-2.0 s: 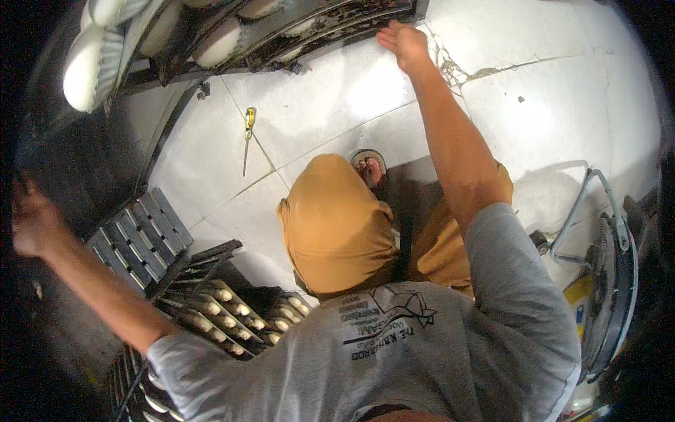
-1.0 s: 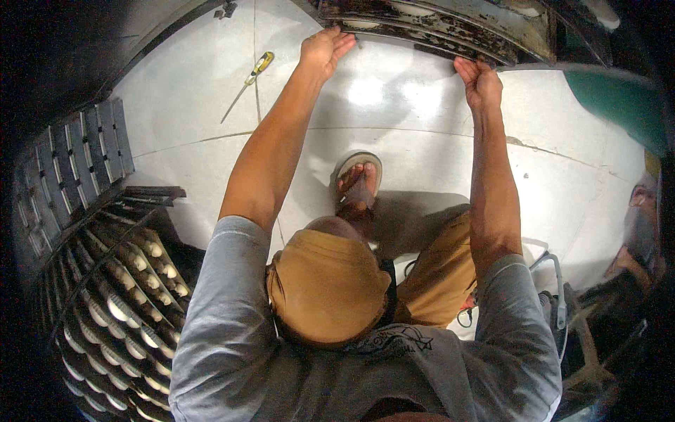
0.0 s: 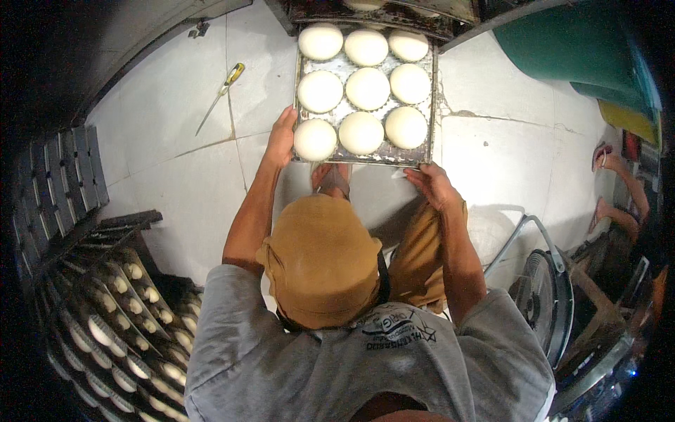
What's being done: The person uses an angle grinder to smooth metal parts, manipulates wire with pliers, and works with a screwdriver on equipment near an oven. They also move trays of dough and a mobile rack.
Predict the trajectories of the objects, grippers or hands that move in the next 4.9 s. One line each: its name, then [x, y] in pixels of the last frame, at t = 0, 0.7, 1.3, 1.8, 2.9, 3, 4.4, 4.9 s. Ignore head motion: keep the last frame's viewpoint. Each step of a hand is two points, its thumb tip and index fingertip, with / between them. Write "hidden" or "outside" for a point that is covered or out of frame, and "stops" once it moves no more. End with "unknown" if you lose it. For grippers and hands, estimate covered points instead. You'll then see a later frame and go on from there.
metal tray of twelve dough buns: [365, 93] [359, 130] [389, 155] [374, 129] [235, 137] [215, 145] outside hidden
left hand: [295, 109]/[302, 106] [280, 158]/[282, 151] [297, 168]/[308, 162] [293, 144]/[308, 142] [201, 191]/[211, 170] [188, 194]/[196, 171] [146, 39]/[161, 28] [200, 69]/[208, 63]
right hand: [425, 162]/[418, 160] [428, 173]/[421, 168] [447, 221]/[435, 210] [442, 219]/[431, 208] [418, 214]/[406, 208] [408, 204]/[396, 198] outside outside

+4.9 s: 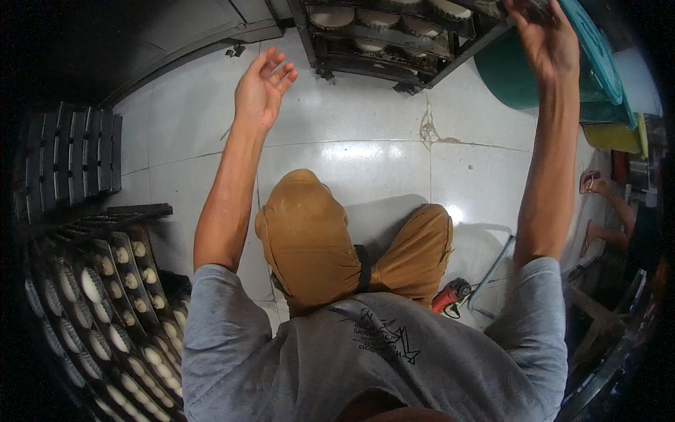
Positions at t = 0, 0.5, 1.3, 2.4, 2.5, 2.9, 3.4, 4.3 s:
metal tray of twelve dough buns: hidden [373, 65] [368, 91] [388, 170] [405, 178] [469, 190] [552, 213] hidden
left hand: [264, 55]/[275, 52] [282, 101]/[288, 102] [288, 82]/[307, 79] [299, 160]/[321, 157] [322, 164]/[340, 162] [398, 158]/[407, 165] [466, 197]/[457, 202] [129, 284]/[157, 218]
right hand: outside [432, 69]/[424, 67] [442, 110]/[428, 111] [440, 236]/[433, 229] [450, 248]/[442, 243] [485, 273]/[478, 268] [548, 302]/[538, 307] [625, 244]/[607, 221]

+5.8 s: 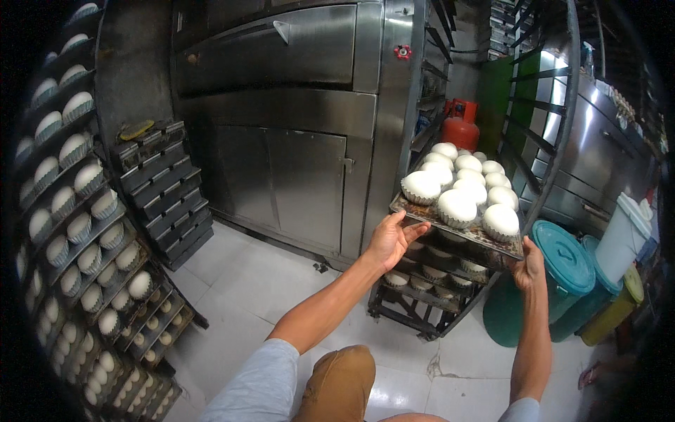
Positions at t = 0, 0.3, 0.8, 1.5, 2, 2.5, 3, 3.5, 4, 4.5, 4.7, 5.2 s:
metal tray of twelve dough buns: [462, 197] [459, 197] [436, 251] [436, 251] [436, 251] hidden hidden hidden hidden hidden hidden hidden
red angle grinder: outside outside outside outside outside outside outside outside [481, 387] [468, 363] [465, 364] [453, 359]
left hand: [401, 209]/[414, 211] [399, 208]/[410, 209] outside [412, 396]/[419, 384] [408, 350]/[403, 348] [424, 342]/[418, 337] [420, 341]/[417, 336] [415, 343]/[410, 336] [450, 390]/[454, 396] [433, 384]/[442, 378] [436, 379]/[438, 382] [410, 387]/[412, 389]
right hand: [526, 237]/[514, 236] [521, 240]/[513, 239] [514, 264]/[498, 269] outside outside outside outside outside [494, 395]/[482, 383] [471, 379]/[462, 375] [466, 380]/[458, 375] [447, 372]/[438, 371]

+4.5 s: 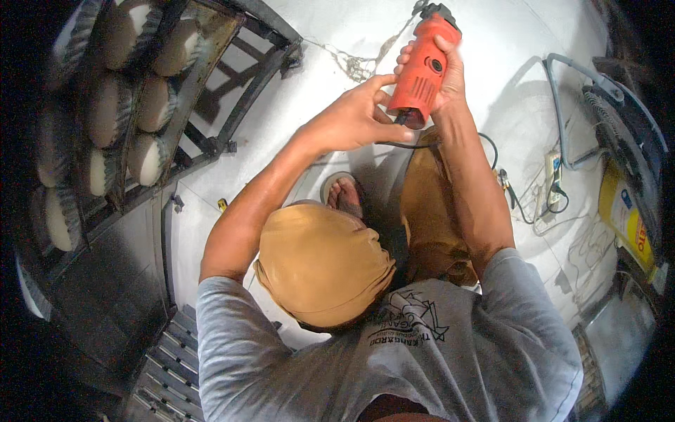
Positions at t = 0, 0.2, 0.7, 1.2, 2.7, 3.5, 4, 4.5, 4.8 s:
red angle grinder: [424, 65] [415, 67] [369, 66] [347, 100] [349, 90] [346, 89] stops
left hand: [408, 128]/[399, 89] [399, 116]/[403, 98] [386, 146]/[390, 134] [372, 129]/[361, 111] [388, 124]/[359, 101] [383, 124]/[358, 103] [379, 127]/[353, 106] stops
right hand: [437, 37]/[413, 43] [431, 43]/[407, 46] [387, 61]/[373, 70] [342, 105]/[341, 105] [350, 99]/[347, 98] [346, 96]/[343, 97] stops

